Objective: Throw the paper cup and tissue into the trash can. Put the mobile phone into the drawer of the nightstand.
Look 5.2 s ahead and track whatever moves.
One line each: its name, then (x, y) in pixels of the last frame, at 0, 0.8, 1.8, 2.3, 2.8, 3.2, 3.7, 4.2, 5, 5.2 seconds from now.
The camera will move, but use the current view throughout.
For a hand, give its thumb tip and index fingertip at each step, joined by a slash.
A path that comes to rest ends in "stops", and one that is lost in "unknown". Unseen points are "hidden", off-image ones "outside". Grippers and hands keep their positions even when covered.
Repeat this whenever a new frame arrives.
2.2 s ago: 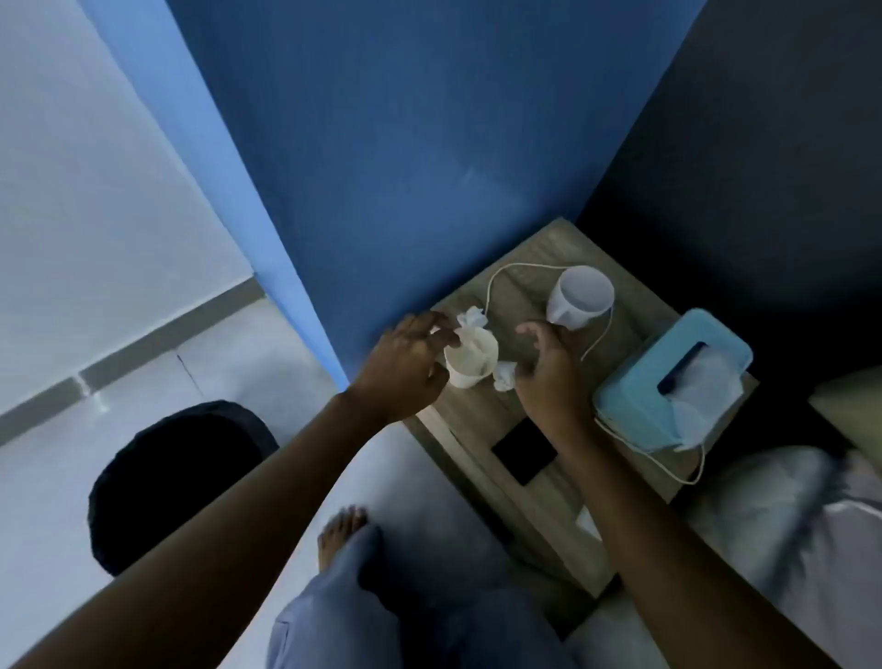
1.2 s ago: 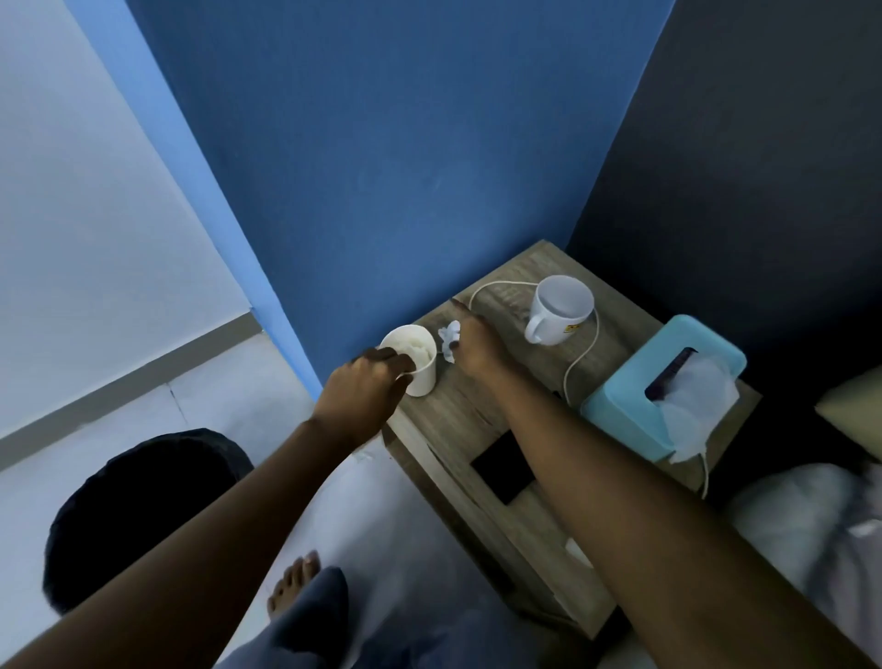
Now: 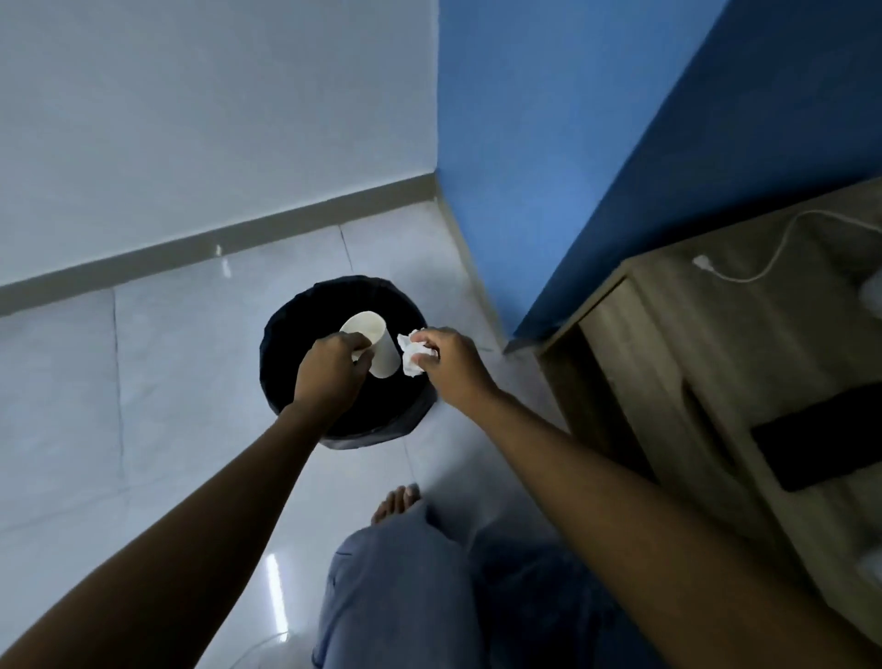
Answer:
black mobile phone: (834, 435) (834, 435) (834, 435) (834, 435) (834, 435) (782, 424) (668, 415) (539, 408) (514, 423) (511, 427)
wooden nightstand drawer: (696, 435) (696, 435) (657, 469) (600, 493) (620, 506) stops
left hand: (372, 352)/(367, 349) (434, 352)/(431, 330) (629, 409)/(624, 360) (526, 379)/(511, 331) (525, 371)/(513, 330) (527, 378)/(515, 329) (520, 376)/(514, 326) (512, 377)/(509, 325) stops
right hand: (425, 363)/(421, 349) (483, 361)/(482, 356) (624, 478)/(651, 452) (540, 516)/(531, 496) (779, 489)/(779, 425) (791, 450)/(796, 388) (628, 426)/(657, 391) (515, 419)/(551, 400) (526, 444)/(527, 429) (521, 436)/(526, 418)

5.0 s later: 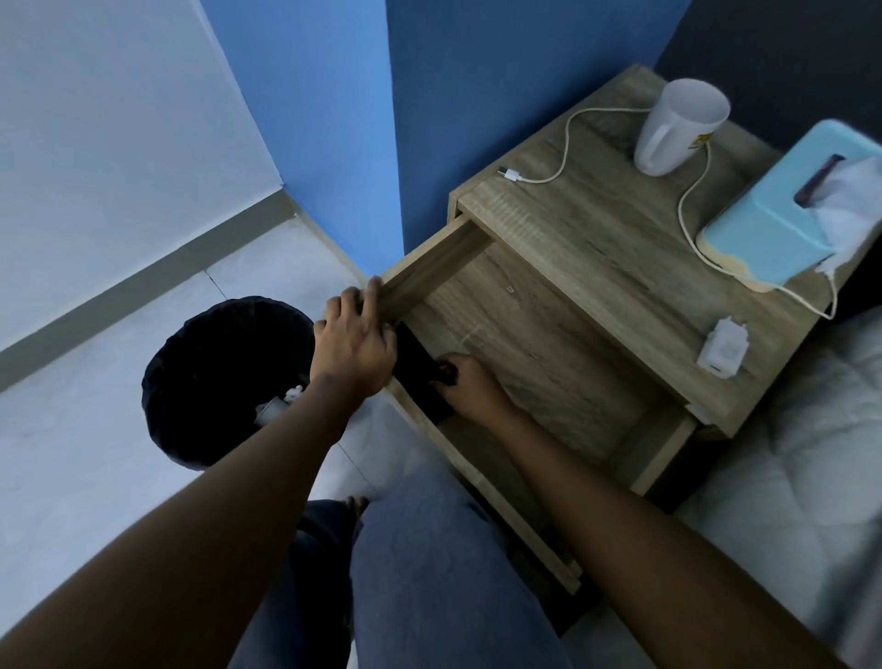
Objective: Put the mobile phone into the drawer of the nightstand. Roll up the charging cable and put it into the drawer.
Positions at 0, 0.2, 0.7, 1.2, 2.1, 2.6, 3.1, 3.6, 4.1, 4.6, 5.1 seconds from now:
black mobile phone: (418, 370) (414, 373) (427, 387) stops
white charging cable: (697, 179) (697, 179) (697, 179) (706, 174) (751, 150) outside outside hidden hidden hidden hidden
left hand: (391, 322)/(372, 278) (391, 322)/(372, 278) (596, 294)/(578, 243) (672, 305)/(655, 270) (778, 110)/(793, 99) outside unknown
right hand: (438, 386)/(436, 374) (429, 379)/(430, 364) (648, 311)/(643, 304) (793, 315)/(786, 309) outside outside unknown

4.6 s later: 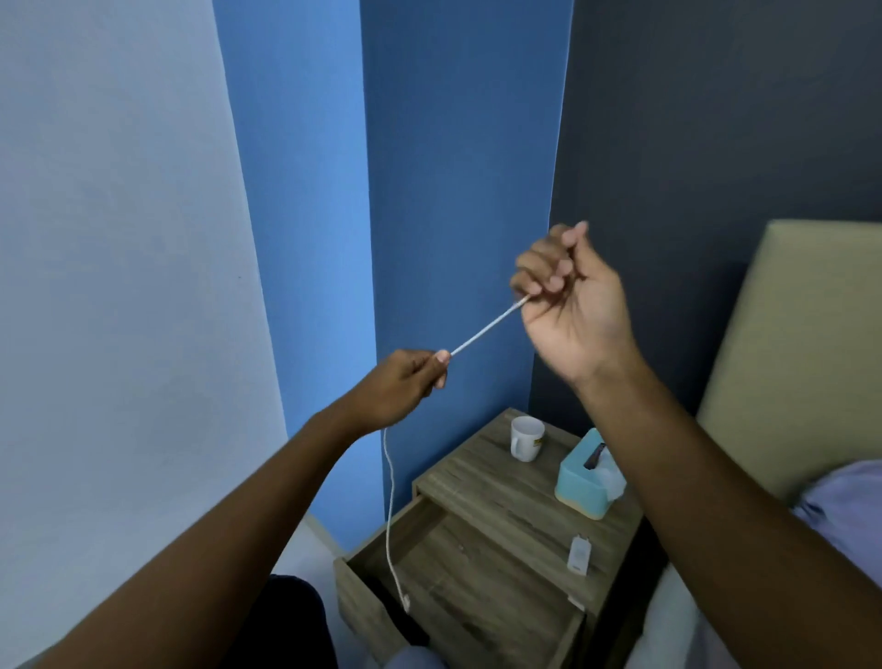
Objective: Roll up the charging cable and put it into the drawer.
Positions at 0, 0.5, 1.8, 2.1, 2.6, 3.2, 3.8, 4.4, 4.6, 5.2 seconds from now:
white charging cable: (475, 335) (450, 340) (463, 351) (463, 358) (513, 316) (486, 373) (496, 378) (473, 364) (476, 370) (463, 380)
left hand: (447, 352)/(437, 391) (442, 326)/(422, 345) (428, 317)/(414, 334) (445, 315)/(422, 333) (450, 356)/(430, 393) (453, 333)/(445, 348) (494, 375)/(493, 371) (456, 338)/(449, 355) (456, 346)/(449, 363) (459, 340)/(456, 358)
right hand: (564, 226)/(558, 247) (447, 346)/(463, 385) (493, 305)/(487, 331) (468, 339)/(461, 373) (566, 262)/(555, 273) (472, 343)/(488, 389) (520, 364)/(529, 376) (484, 359)/(481, 372) (478, 354)/(486, 380) (484, 365)/(479, 393)

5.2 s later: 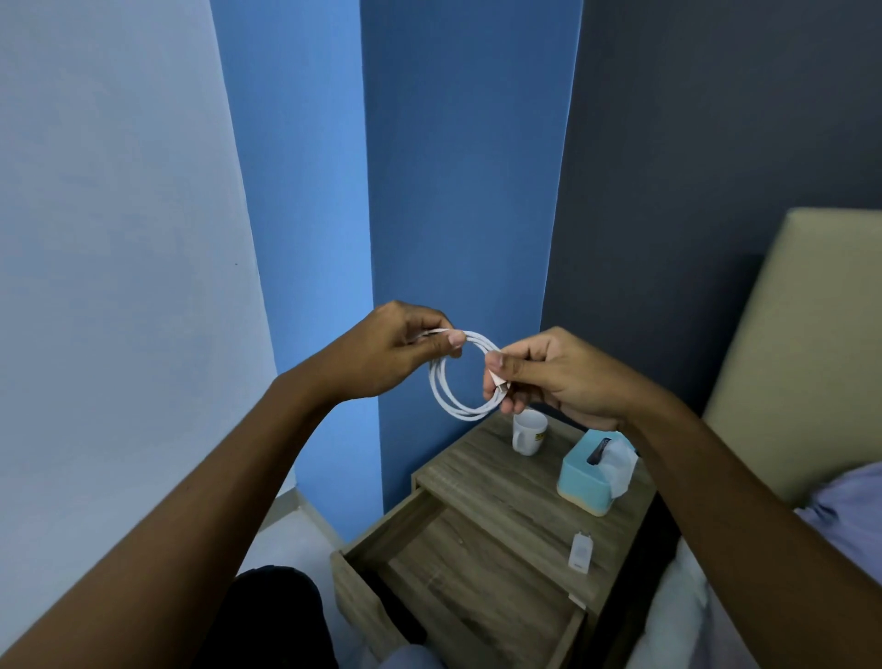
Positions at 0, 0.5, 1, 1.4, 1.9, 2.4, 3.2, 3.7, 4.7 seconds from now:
white charging cable: (466, 375) (463, 378) (462, 374) (461, 373) (467, 367) (468, 364) (473, 435) (461, 597) (445, 660)
left hand: (462, 334)/(458, 353) (461, 336)/(450, 361) (437, 323)/(442, 339) (440, 330)/(455, 345) (449, 363)/(465, 345) (460, 342)/(461, 363) (460, 428)/(464, 425) (409, 539)/(392, 524) (405, 558)/(382, 527)
right hand: (488, 361)/(483, 390) (477, 382)/(477, 395) (481, 365)/(477, 391) (480, 369)/(473, 389) (481, 366)/(483, 382) (482, 359)/(484, 375) (491, 424)/(487, 433) (473, 588)/(474, 605) (481, 608)/(473, 592)

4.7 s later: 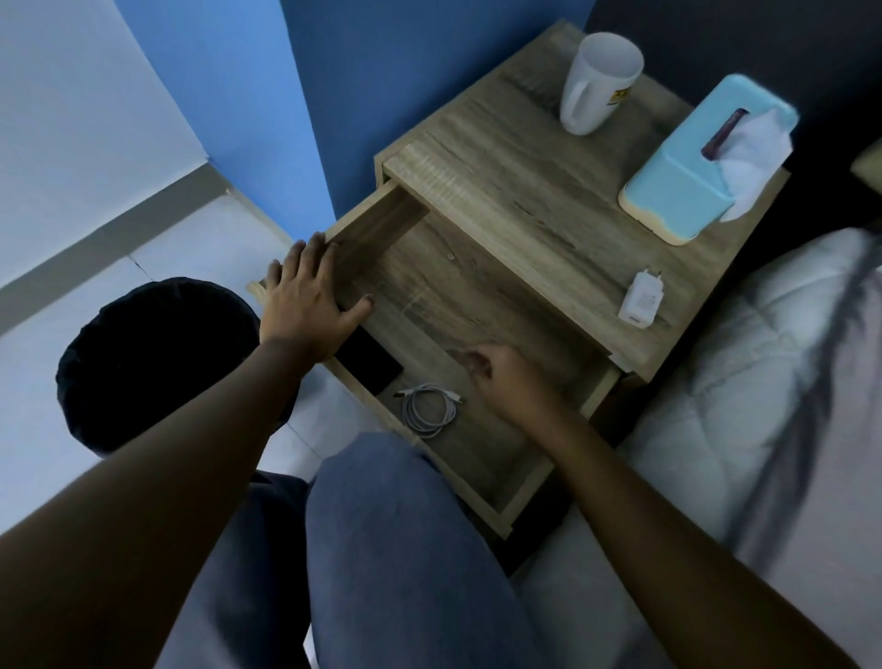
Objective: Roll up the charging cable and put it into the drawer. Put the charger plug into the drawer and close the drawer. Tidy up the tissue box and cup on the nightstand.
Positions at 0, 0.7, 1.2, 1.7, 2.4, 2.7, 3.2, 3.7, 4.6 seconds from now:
wooden nightstand drawer: (434, 348) (434, 348) (434, 348) (434, 348) (478, 304) (512, 275) (527, 263) stops
white charger plug: (641, 299) (614, 308) (484, 409) (470, 449) hidden hidden hidden hidden hidden
light blue tissue box: (707, 160) (707, 160) (707, 160) (707, 160) (707, 160) (707, 160) (707, 160) (711, 163) (718, 138)
left hand: (370, 295)/(331, 245) (373, 297)/(328, 246) (371, 296)/(325, 244) (371, 294)/(324, 241) (483, 194)/(474, 171) (549, 210)/(540, 182) (556, 207)/(543, 170) stops
right hand: (483, 364)/(473, 341) (623, 324)/(618, 285) (492, 418)/(477, 400) (478, 442)/(450, 409) (521, 375)/(533, 338) (557, 331)/(581, 295) (600, 232)/(625, 217) (663, 161)/(696, 126) (737, 171)/(741, 130)

